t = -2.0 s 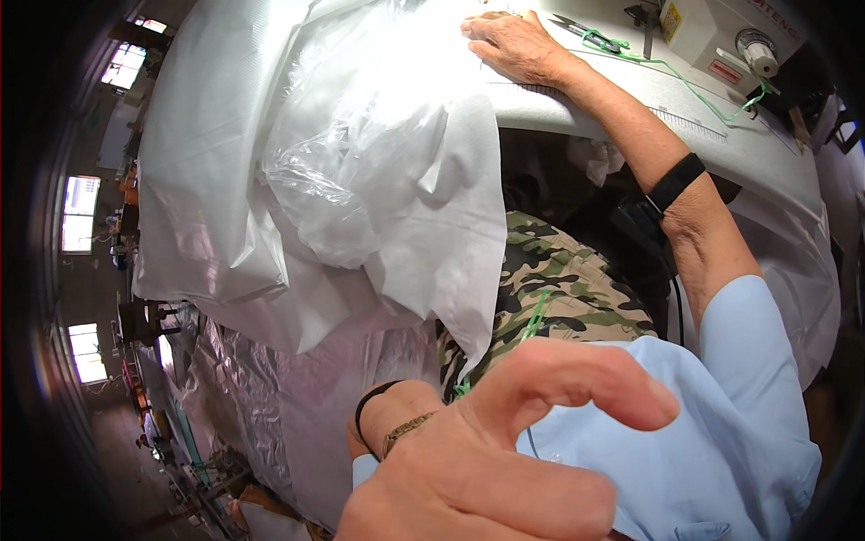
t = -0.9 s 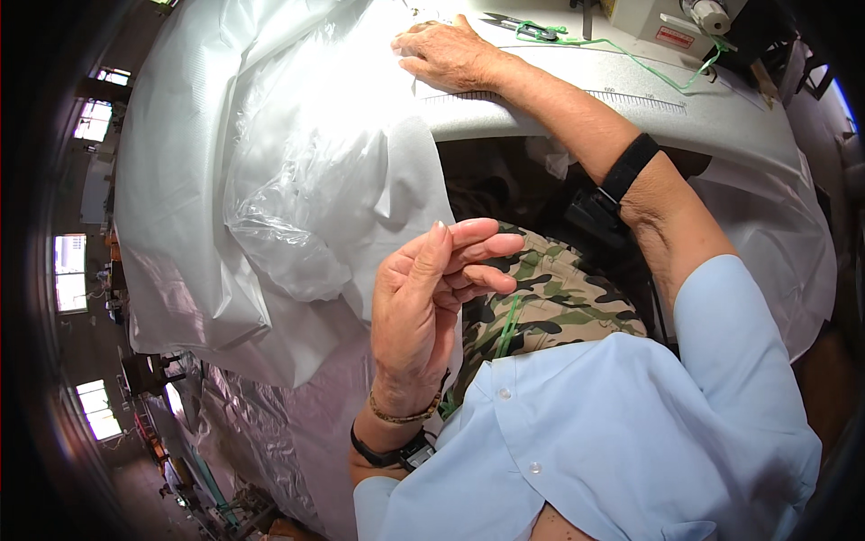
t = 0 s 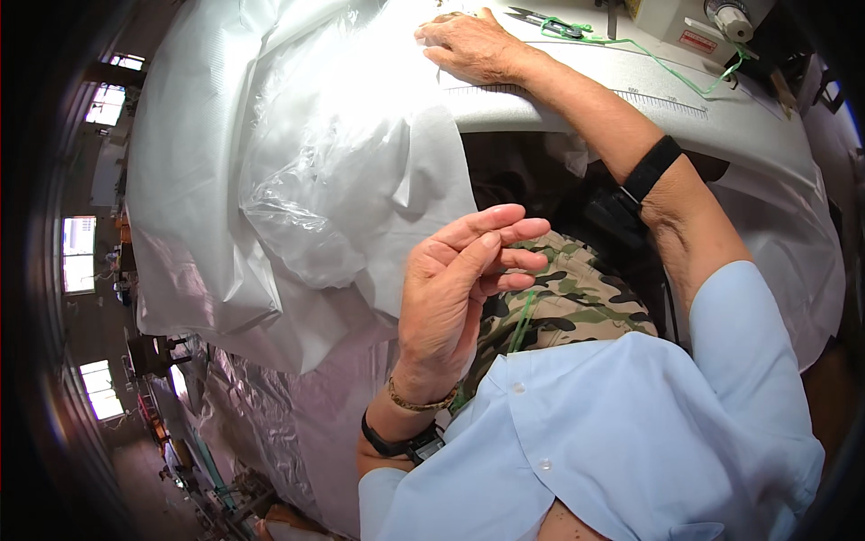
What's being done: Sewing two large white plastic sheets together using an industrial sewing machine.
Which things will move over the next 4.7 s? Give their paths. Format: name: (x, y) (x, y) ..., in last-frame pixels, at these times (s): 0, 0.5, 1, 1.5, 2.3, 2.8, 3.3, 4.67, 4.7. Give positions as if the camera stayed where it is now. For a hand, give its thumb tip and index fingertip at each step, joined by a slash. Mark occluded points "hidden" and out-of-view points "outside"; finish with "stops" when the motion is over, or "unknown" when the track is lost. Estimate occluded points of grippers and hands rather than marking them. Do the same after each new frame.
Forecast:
left hand: (488, 229)/(513, 204) (510, 236)/(523, 227) (508, 234)/(521, 228) (552, 259)/(547, 230) (606, 338)/(570, 340) (569, 276)/(546, 179) outside/(640, 536) unknown
right hand: (433, 52)/(419, 39) (428, 50)/(417, 35) (428, 54)/(414, 39) (426, 50)/(414, 36) (436, 56)/(440, 52) (425, 55)/(417, 43) (433, 48)/(435, 47) (439, 48)/(433, 36) (438, 47)/(431, 34)

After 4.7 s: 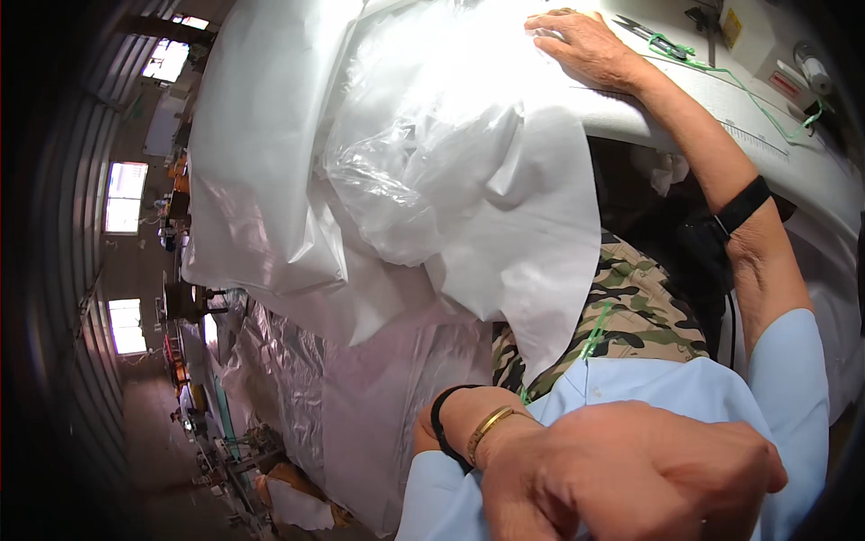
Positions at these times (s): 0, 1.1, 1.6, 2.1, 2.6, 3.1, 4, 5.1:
large white woven plastic sheet: (314, 165) (314, 165) (314, 165) (299, 162) (303, 189) (303, 189) (303, 189) (313, 175)
clear plastic liner sheet: (412, 131) (412, 131) (412, 131) (415, 171) (413, 186) (426, 189) (432, 188) (422, 166)
right hand: (543, 41)/(534, 26) (535, 30)/(530, 17) (473, 195)/(484, 174) (455, 359)/(453, 354) (490, 294)/(484, 258) (500, 303)/(502, 308) (523, 266)/(532, 247) (585, 254)/(605, 228)

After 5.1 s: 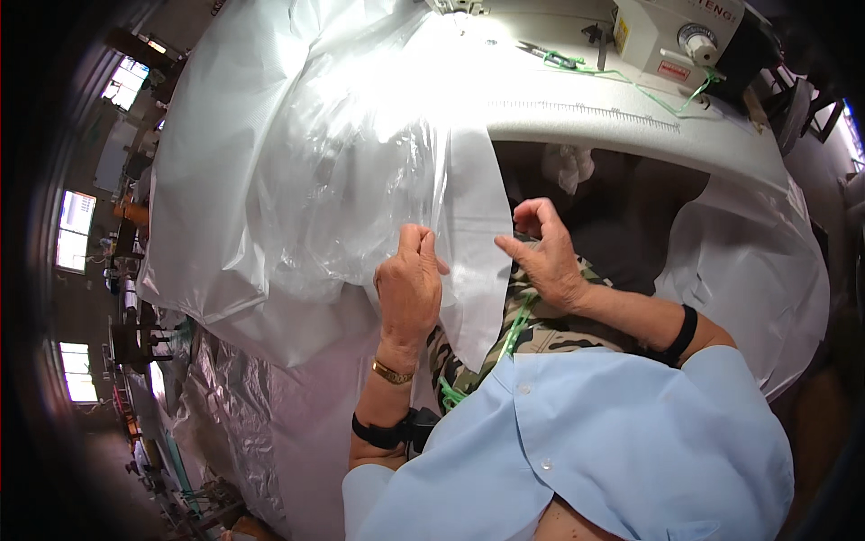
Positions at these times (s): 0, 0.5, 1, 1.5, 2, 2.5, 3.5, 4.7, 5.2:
large white woven plastic sheet: (264, 183) (264, 191) (261, 210) (267, 203) (297, 133) (297, 123) (276, 129) (274, 143) (283, 140)
clear plastic liner sheet: (354, 169) (354, 174) (343, 186) (354, 179) (374, 146) (367, 124) (358, 117) (357, 135) (362, 138)
left hand: (429, 234)/(430, 240) (459, 248)/(460, 247) (457, 257)/(457, 252) (474, 273)/(473, 241) (465, 276)/(478, 252) (437, 225)/(449, 203) (408, 153)/(392, 128) (448, 172)/(439, 166) (476, 200)/(484, 189)
right hand: (497, 242)/(514, 218) (466, 324)/(482, 325) (466, 361)/(471, 351) (467, 100)/(468, 92) (455, 97)/(462, 81) (443, 111)/(453, 74) (474, 89)/(478, 69) (489, 176)/(487, 188) (491, 174)/(482, 199)

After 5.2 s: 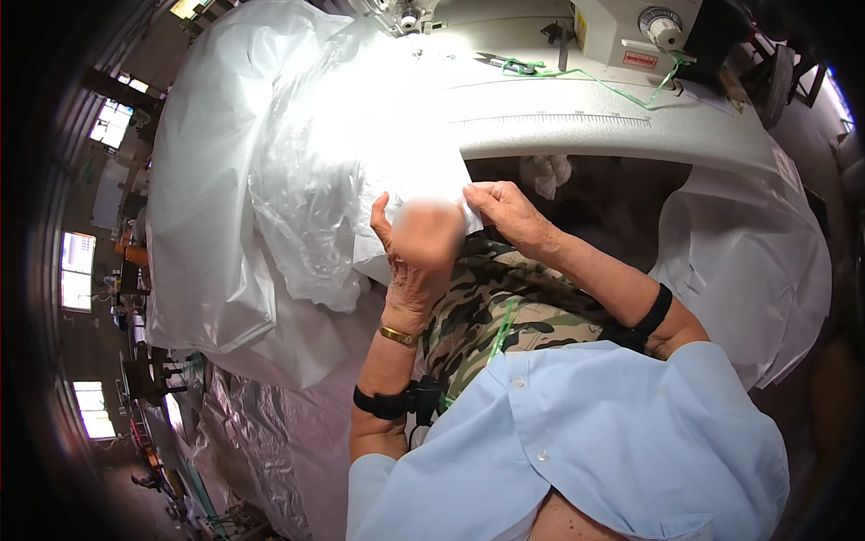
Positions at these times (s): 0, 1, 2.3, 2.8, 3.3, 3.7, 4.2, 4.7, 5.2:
large white woven plastic sheet: (257, 189) (254, 197) (256, 222) (250, 210) (253, 180) (251, 160) (251, 143) stops
clear plastic liner sheet: (331, 176) (327, 177) (322, 193) (317, 186) (327, 168) (320, 152) (314, 137) (310, 141) (312, 144)
left hand: (448, 221)/(454, 210) (392, 263)/(388, 247) (455, 208)/(444, 195) (504, 259)/(497, 221) (454, 228)/(457, 218) (428, 223)/(432, 225) (412, 161)/(416, 160) (422, 100)/(421, 98) (419, 94)/(418, 97)
right hand: (461, 192)/(456, 218) (462, 196)/(462, 219) (474, 235)/(494, 230) (449, 191)/(473, 207) (444, 156)/(467, 152) (424, 111)/(433, 95) (424, 121)/(425, 92) (435, 100)/(430, 91) (424, 89)/(436, 88)

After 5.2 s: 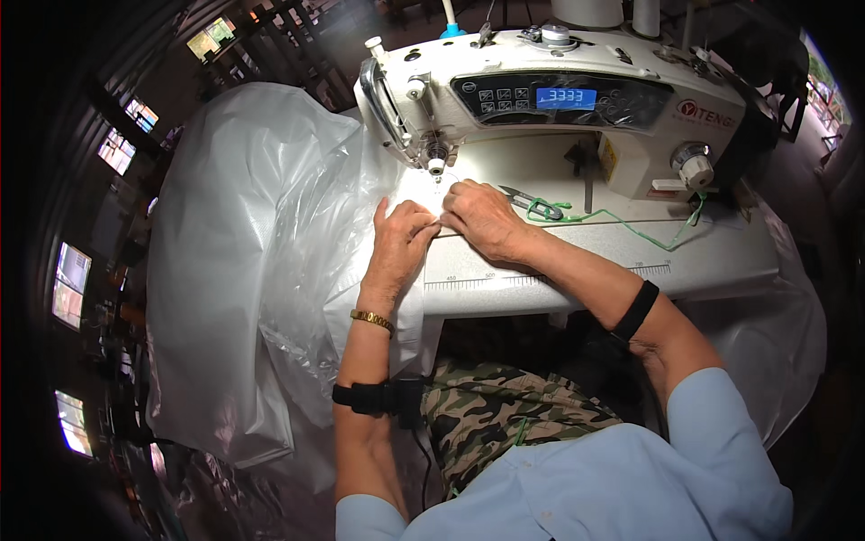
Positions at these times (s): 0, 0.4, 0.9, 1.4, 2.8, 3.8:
clear plastic liner sheet: (324, 277) (319, 270) (319, 279) (319, 280) (323, 281) (351, 255)
left hand: (436, 224)/(434, 226) (434, 213)/(427, 220) (437, 217)/(424, 211) (429, 211)/(423, 208) (419, 188)/(420, 190) (340, 207)/(322, 182)
right hand: (441, 220)/(453, 217) (446, 212)/(456, 206) (450, 217)/(450, 203) (451, 216)/(455, 214) (451, 216)/(455, 200) (453, 216)/(458, 192)

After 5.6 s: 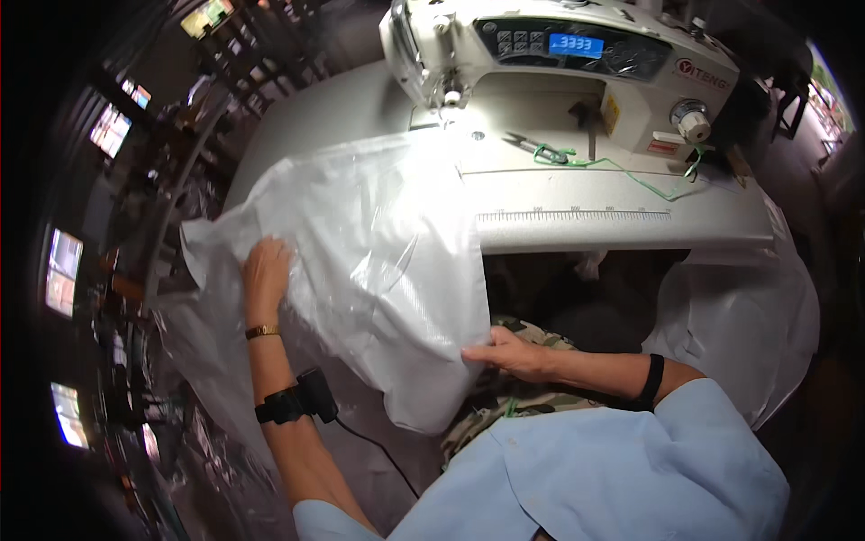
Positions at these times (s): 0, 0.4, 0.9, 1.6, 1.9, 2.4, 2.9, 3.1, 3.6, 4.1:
large white woven plastic sheet: (365, 264) (342, 311) (349, 299) (338, 310) (334, 305) (338, 277) (324, 254) (319, 249) (315, 261) (323, 281)
clear plastic liner sheet: (331, 277) (296, 347) (330, 317) (325, 336) (320, 330) (313, 297) (300, 282) (297, 279) (275, 295) (278, 316)
left hand: (288, 242)/(281, 236) (383, 298)/(371, 291) (461, 324)/(454, 323) (460, 330)/(455, 323) (453, 339)/(440, 304) (461, 326)/(460, 301) (439, 242)/(439, 225) (439, 209)/(437, 203) (365, 206)/(358, 193) (347, 220)/(337, 207)
right hand: (460, 353)/(456, 362) (467, 370)/(463, 375) (472, 366)/(467, 368) (471, 387)/(478, 378) (467, 210)/(475, 205) (441, 197)/(447, 163) (445, 196)/(446, 162) (452, 187)/(445, 167) (456, 178)/(445, 156) (430, 311)/(429, 307)

